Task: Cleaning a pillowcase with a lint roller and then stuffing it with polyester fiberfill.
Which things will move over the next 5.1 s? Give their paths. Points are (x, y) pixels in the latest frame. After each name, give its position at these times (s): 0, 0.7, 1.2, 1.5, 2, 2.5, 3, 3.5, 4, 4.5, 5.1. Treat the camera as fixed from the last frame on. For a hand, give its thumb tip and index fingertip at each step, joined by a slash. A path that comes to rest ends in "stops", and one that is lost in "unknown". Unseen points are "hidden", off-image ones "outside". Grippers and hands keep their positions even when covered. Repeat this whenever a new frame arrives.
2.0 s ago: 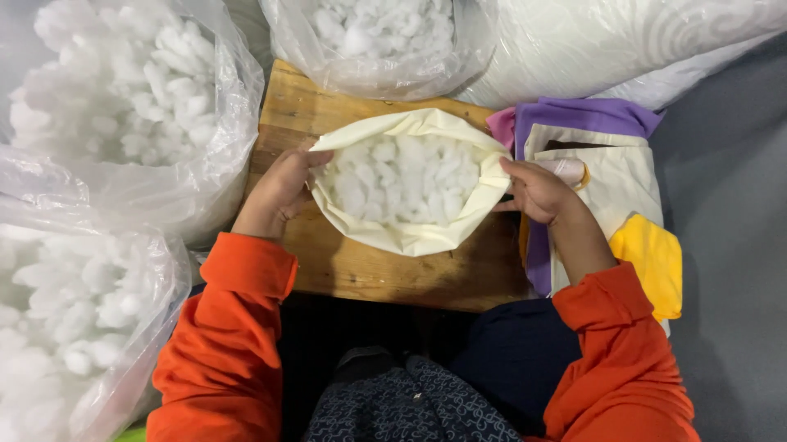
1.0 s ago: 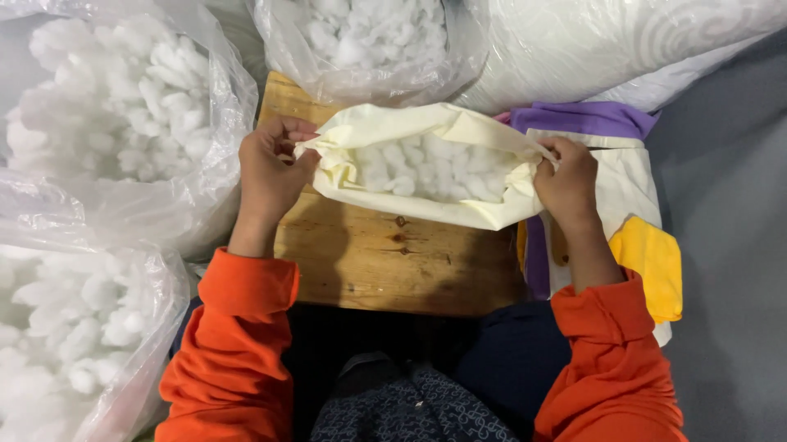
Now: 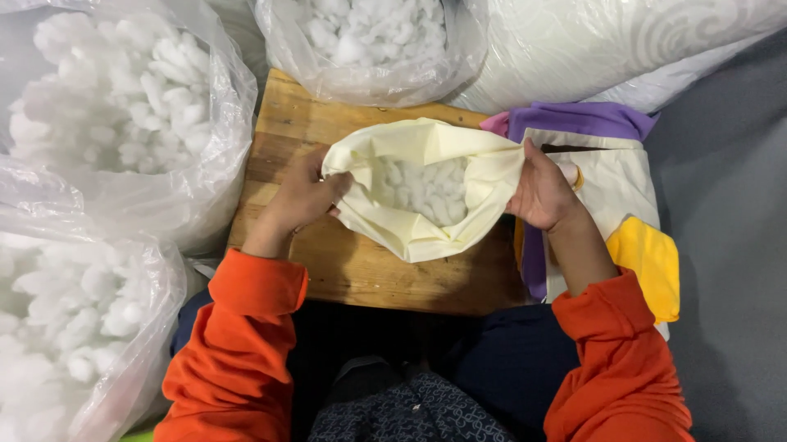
cream pillowcase: (422, 188) (426, 176) (452, 211) (421, 158) (413, 194) (392, 210) (404, 213) (403, 218) (405, 215) stops
left hand: (352, 176)/(354, 163) (302, 137)/(293, 141) (261, 125)/(324, 135) (282, 183)/(290, 227) (348, 282)/(381, 244) (390, 215)/(372, 168) (407, 238)/(377, 191) (400, 200)/(403, 163) (379, 176)/(366, 140) (377, 160)/(356, 126) (374, 167)/(326, 126)
right hand: (523, 131)/(484, 151) (567, 157)/(571, 155) (611, 151)/(593, 134) (612, 209)/(618, 144) (469, 276)/(445, 221) (400, 214)/(389, 180) (367, 194)/(353, 163) (406, 156)/(397, 125) (423, 168)/(418, 145) (456, 139)/(455, 115) (435, 166)/(429, 144)

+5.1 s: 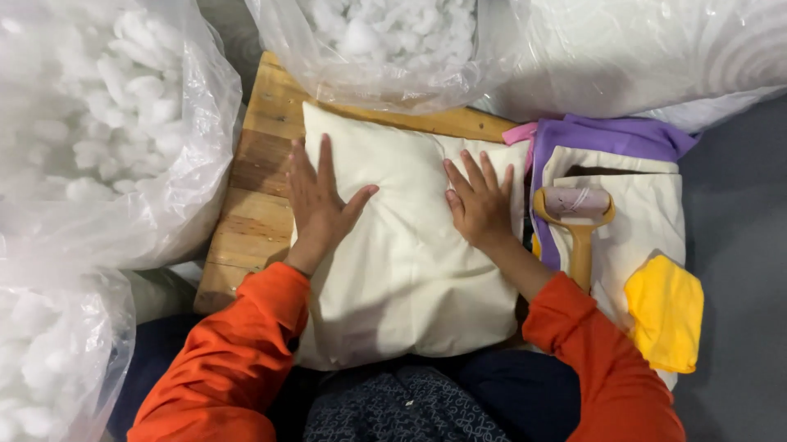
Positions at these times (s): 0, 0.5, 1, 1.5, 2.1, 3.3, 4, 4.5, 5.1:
cream pillowcase: (408, 239) (417, 247) (416, 206) (431, 261) (400, 255) (403, 239) (407, 243) (403, 237) (411, 243)
left hand: (379, 190)/(325, 138) (397, 243)/(378, 241) (374, 356)/(385, 259) (428, 331)/(452, 299) (374, 230)/(366, 191) (340, 197)/(321, 157) (389, 212)/(371, 177) (364, 190)/(333, 163) (337, 190)/(306, 161)
right hand: (448, 190)/(444, 164) (389, 345)/(392, 244) (567, 222)/(609, 188) (535, 246)/(530, 245) (391, 224)/(382, 193) (454, 164)/(467, 134) (444, 179)/(443, 151) (432, 179)/(436, 150) (489, 181)/(492, 156)

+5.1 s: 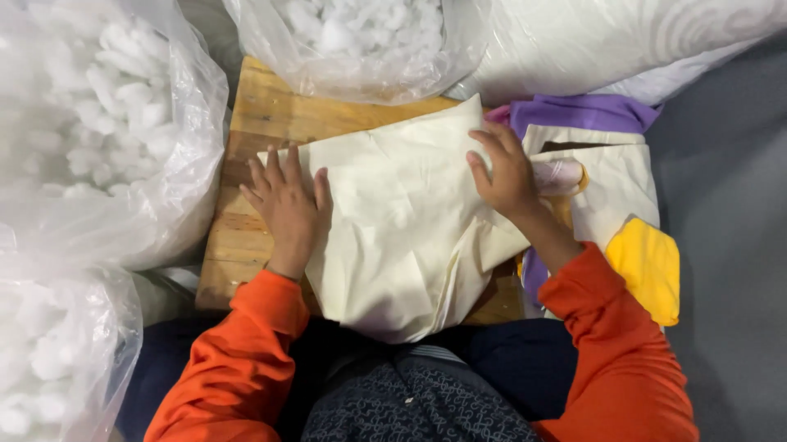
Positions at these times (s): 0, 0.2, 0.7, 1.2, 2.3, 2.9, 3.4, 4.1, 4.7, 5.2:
cream pillowcase: (400, 221) (395, 219) (390, 232) (385, 224) (404, 226) (410, 228) (395, 220) (372, 210) stops
left hand: (325, 175)/(293, 150) (365, 203)/(360, 171) (447, 297)/(441, 283) (393, 236)/(394, 225) (396, 196)/(357, 207) (404, 216)/(366, 184) (348, 184)/(319, 178) (412, 296)/(406, 274) (397, 309)/(397, 302) (245, 227)/(247, 189)
right hand: (468, 156)/(469, 133) (473, 261)/(450, 237) (503, 284)/(503, 281) (424, 208)/(422, 190) (466, 170)/(472, 159) (483, 143)/(464, 143) (448, 190)/(465, 173) (428, 313)/(437, 305) (420, 312)/(428, 305) (468, 246)/(467, 244)

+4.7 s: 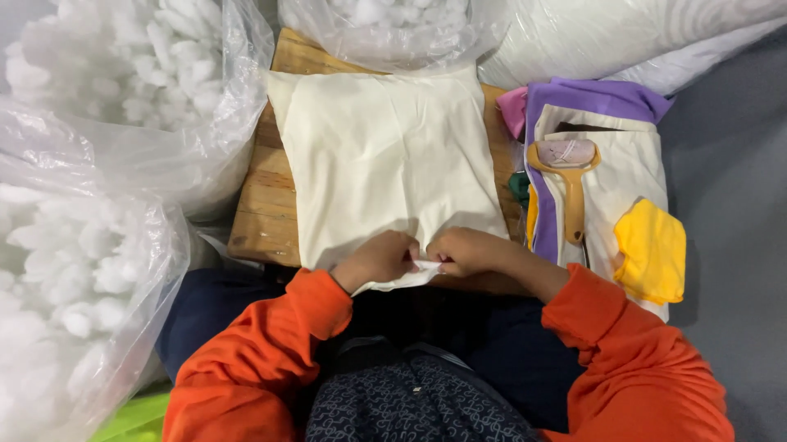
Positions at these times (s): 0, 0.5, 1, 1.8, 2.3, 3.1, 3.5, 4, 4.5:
cream pillowcase: (393, 174) (399, 153) (431, 185) (411, 169) (438, 161) (429, 153) (427, 172) (421, 174) (403, 181)
left hand: (414, 268)/(414, 263) (288, 167)/(293, 130) (328, 137)/(371, 130) (290, 111)/(298, 79) (331, 117)/(351, 110) (305, 116)/(312, 96) (377, 178)/(377, 149) (341, 179)/(359, 143) (379, 197)/(385, 180)
right hand: (436, 271)/(444, 265) (488, 196)/(487, 194) (480, 207)/(503, 148) (512, 172)/(491, 172) (546, 152)/(534, 148) (574, 171)/(566, 101) (496, 177)/(515, 130) (425, 211)/(409, 187) (424, 217)/(417, 208)

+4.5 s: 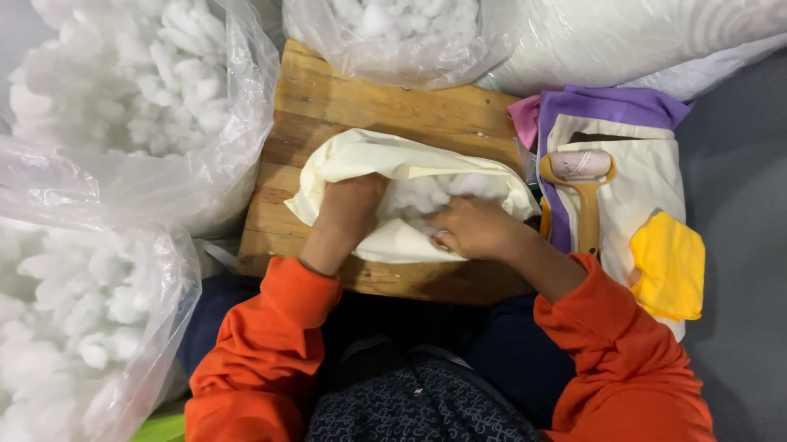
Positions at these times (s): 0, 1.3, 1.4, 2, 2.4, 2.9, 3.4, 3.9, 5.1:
cream pillowcase: (412, 196) (410, 188) (412, 188) (406, 188) (403, 181) (400, 171) (408, 172) stops
clump of white polyester fiberfill: hidden hidden hidden hidden hidden hidden hidden (108, 322) outside
left hand: (388, 214)/(395, 197) (410, 201)/(402, 186) (389, 206)/(389, 194) (354, 220)/(359, 157) (366, 209)/(372, 166) (377, 201)/(371, 185) (22, 351)/outside (153, 363)/(48, 344) (15, 424)/outside
right hand: (435, 235)/(427, 224) (420, 203)/(421, 202) (413, 207)/(403, 194) (447, 236)/(406, 165) (443, 202)/(433, 185) (404, 182)/(400, 169) (104, 308)/(75, 311) (183, 302)/(132, 310) (10, 279)/outside

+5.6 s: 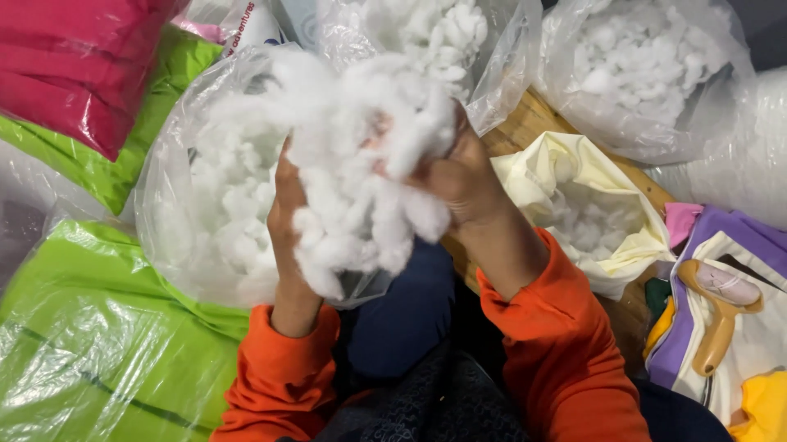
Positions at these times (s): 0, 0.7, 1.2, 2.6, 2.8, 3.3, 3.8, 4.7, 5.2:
cream pillowcase: (580, 211) (580, 211) (580, 211) (580, 211) (580, 211) (595, 226) (612, 215) stops
clump of white polyester fiberfill: (366, 166) (680, 163) (621, 210) (614, 208) (608, 204) (572, 216) (593, 213) (595, 215) (608, 210)
left hand: (341, 194)/(298, 161) (412, 244)/(398, 183) (567, 259)/(658, 158) (592, 174)/(593, 167) (589, 243)/(623, 182) (555, 183)/(542, 187) (581, 187)/(592, 180) (561, 223)/(591, 206) (580, 209)/(627, 177)
right hand: (391, 171)/(397, 111) (721, 148)/(752, 104) (617, 225)/(636, 208) (636, 237)/(642, 224) (598, 231)/(602, 206) (620, 268)/(618, 223) (619, 235)/(634, 210) (606, 220)/(607, 219) (627, 237)/(615, 229)

